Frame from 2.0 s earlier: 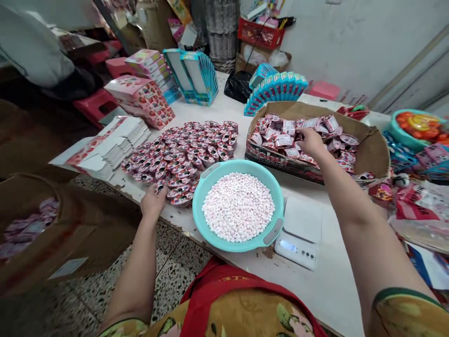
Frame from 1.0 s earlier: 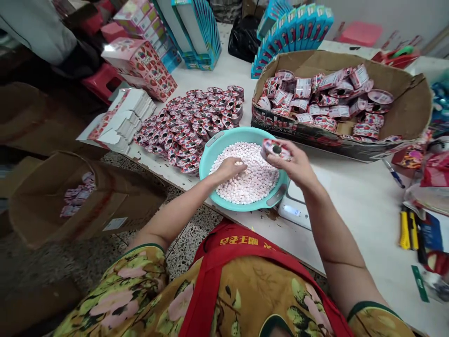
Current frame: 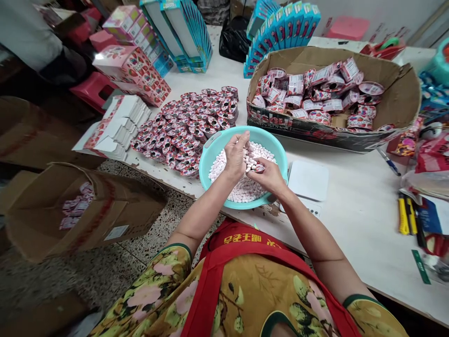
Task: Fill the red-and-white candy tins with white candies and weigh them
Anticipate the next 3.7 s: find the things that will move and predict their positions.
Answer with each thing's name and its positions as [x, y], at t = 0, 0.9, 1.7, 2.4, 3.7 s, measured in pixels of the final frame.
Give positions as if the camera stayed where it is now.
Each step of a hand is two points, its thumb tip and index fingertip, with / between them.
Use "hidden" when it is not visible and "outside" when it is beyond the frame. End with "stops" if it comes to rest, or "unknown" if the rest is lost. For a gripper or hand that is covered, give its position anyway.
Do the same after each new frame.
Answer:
red-and-white candy tin: [257, 168] [263, 162] [285, 168] [312, 180] [317, 183]
handful of white candies: [248, 157] [254, 153] [242, 150] [251, 164] hidden
left hand: [250, 127]/[246, 143] [268, 125]/[258, 138] [252, 126]/[245, 138] [258, 155]/[258, 156] [318, 187]/[317, 180]
right hand: [249, 173]/[248, 163] [251, 166]/[252, 153] [275, 174]/[279, 159] [324, 184]/[333, 175] [348, 206]/[349, 203]

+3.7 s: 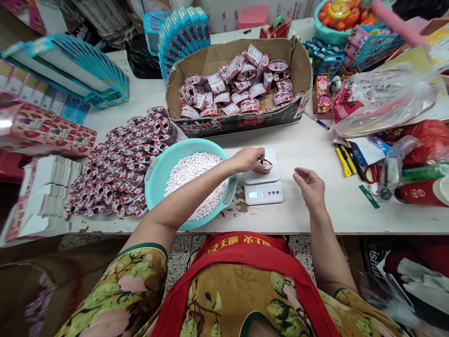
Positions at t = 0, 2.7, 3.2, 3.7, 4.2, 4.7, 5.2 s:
red-and-white candy tin: hidden [237, 82] [213, 168] [204, 175] [203, 170] stops
handful of white candies: hidden hidden [193, 178] [179, 172] [181, 169] [184, 166] [185, 162]
left hand: [264, 169]/[262, 163] [209, 169]/[203, 166] [201, 174]/[199, 173] [160, 152]/[168, 159] [170, 144]/[173, 154] [166, 135]/[174, 148] [169, 132]/[178, 145]
right hand: [293, 175]/[296, 170] [236, 81]/[235, 81] [201, 177]/[204, 160] [190, 187]/[193, 178] [192, 181]/[194, 171] [190, 179]/[192, 167] [190, 178]/[194, 167]

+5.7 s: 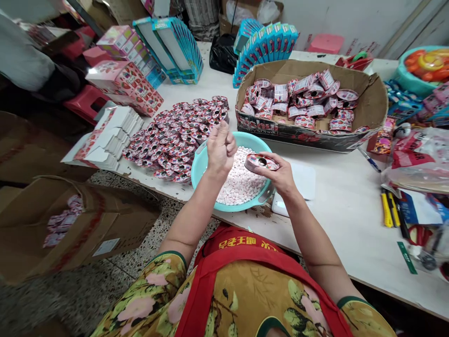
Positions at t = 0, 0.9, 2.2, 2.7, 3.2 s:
red-and-white candy tin: [261, 164] [301, 183] [301, 180] [261, 164] [265, 167]
left hand: [232, 118]/[232, 130] [304, 177]/[304, 177] [250, 179]/[249, 180] [248, 137]/[257, 146] [249, 146]/[254, 151]
right hand: [252, 169]/[256, 156] [310, 182]/[317, 169] [311, 195]/[323, 188] [264, 157]/[269, 157] [265, 174]/[268, 163]

